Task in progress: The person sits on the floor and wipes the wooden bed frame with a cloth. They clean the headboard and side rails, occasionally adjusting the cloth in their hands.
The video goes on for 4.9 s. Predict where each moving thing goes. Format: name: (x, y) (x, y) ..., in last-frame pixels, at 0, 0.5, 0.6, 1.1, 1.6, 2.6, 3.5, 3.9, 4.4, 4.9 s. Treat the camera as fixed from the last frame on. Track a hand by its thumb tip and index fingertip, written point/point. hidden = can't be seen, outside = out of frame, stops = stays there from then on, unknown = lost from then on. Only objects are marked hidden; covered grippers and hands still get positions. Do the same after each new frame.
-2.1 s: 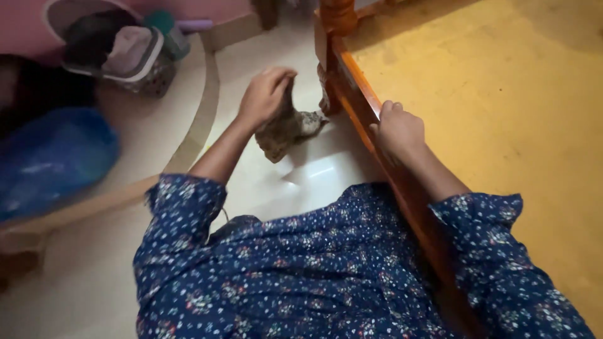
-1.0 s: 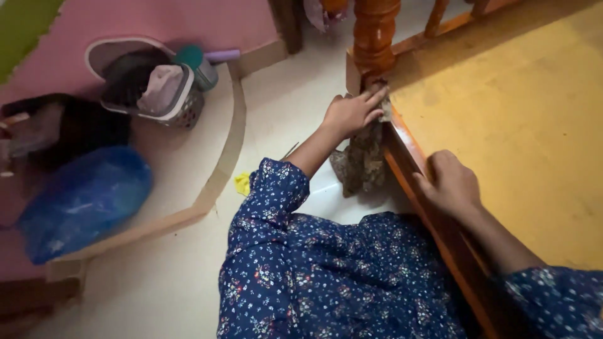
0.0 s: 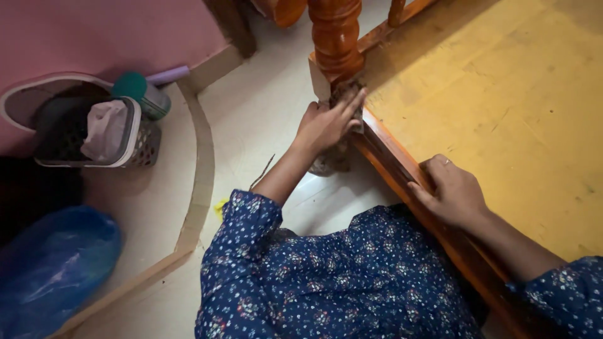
brown patterned cloth: (334, 151) (340, 154) (337, 155) (347, 170) (345, 160) (359, 196) (378, 196) (378, 223) (389, 213) (382, 208)
left hand: (354, 121)/(362, 88) (390, 86)/(364, 73) (376, 90)/(360, 82) (371, 115)/(360, 87) (380, 155)/(363, 141) (423, 224)/(420, 219) (420, 223)/(421, 215) (466, 204)/(466, 191) (473, 205)/(470, 195) (478, 196)/(473, 189)
right hand: (413, 185)/(426, 171) (411, 184)/(423, 169) (412, 183)/(424, 168) (406, 180)/(419, 167) (400, 173)/(413, 167) (405, 170)/(407, 153) (474, 115)/(487, 104) outside outside outside

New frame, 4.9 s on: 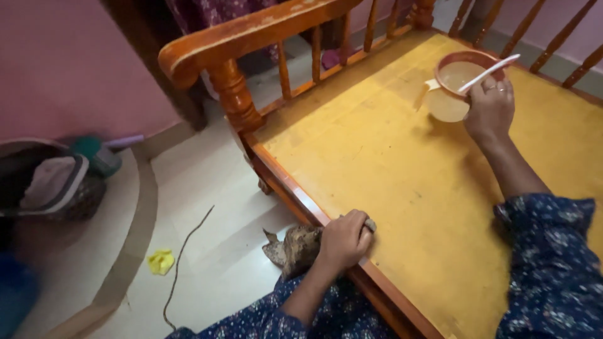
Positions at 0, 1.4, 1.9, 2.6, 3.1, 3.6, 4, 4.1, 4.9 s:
brown patterned cloth: (298, 249) (305, 259) (306, 263) (310, 263) (305, 265) (307, 263) (311, 263) (303, 269) (274, 279)
plastic mug with red rim: (456, 88) (360, 197) stops
pink and white toothbrush: (485, 74) (416, 159) (439, 155) (461, 159) (458, 175) (466, 175) (404, 172) (327, 180) (248, 261)
left hand: (367, 228)/(365, 224) (384, 249)/(381, 243) (388, 252)/(384, 245) (392, 249)/(388, 244) (389, 250)/(385, 245) (389, 249)/(385, 244) (395, 250)/(389, 245) (383, 253)/(378, 248) (238, 251)/(245, 250)
right hand: (472, 98)/(472, 100) (399, 178)/(397, 168) (390, 176)/(393, 173) (398, 162)/(404, 153) (385, 158)/(389, 152) (392, 152)/(405, 149) (376, 173)/(371, 144) (331, 184)/(317, 173) (249, 274)/(240, 254)

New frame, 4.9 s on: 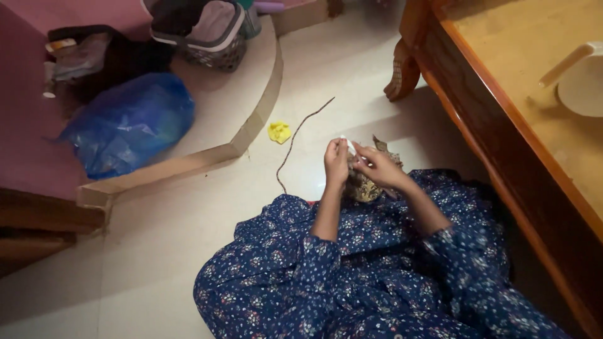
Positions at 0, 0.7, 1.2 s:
pink and white toothbrush: (356, 153) (433, 19) (455, 21)
left hand: (343, 142)/(348, 143) (355, 184)/(344, 173) (355, 188)/(348, 179)
right hand: (356, 165)/(352, 143) (443, 57)/(444, 28) (466, 46)/(463, 26)

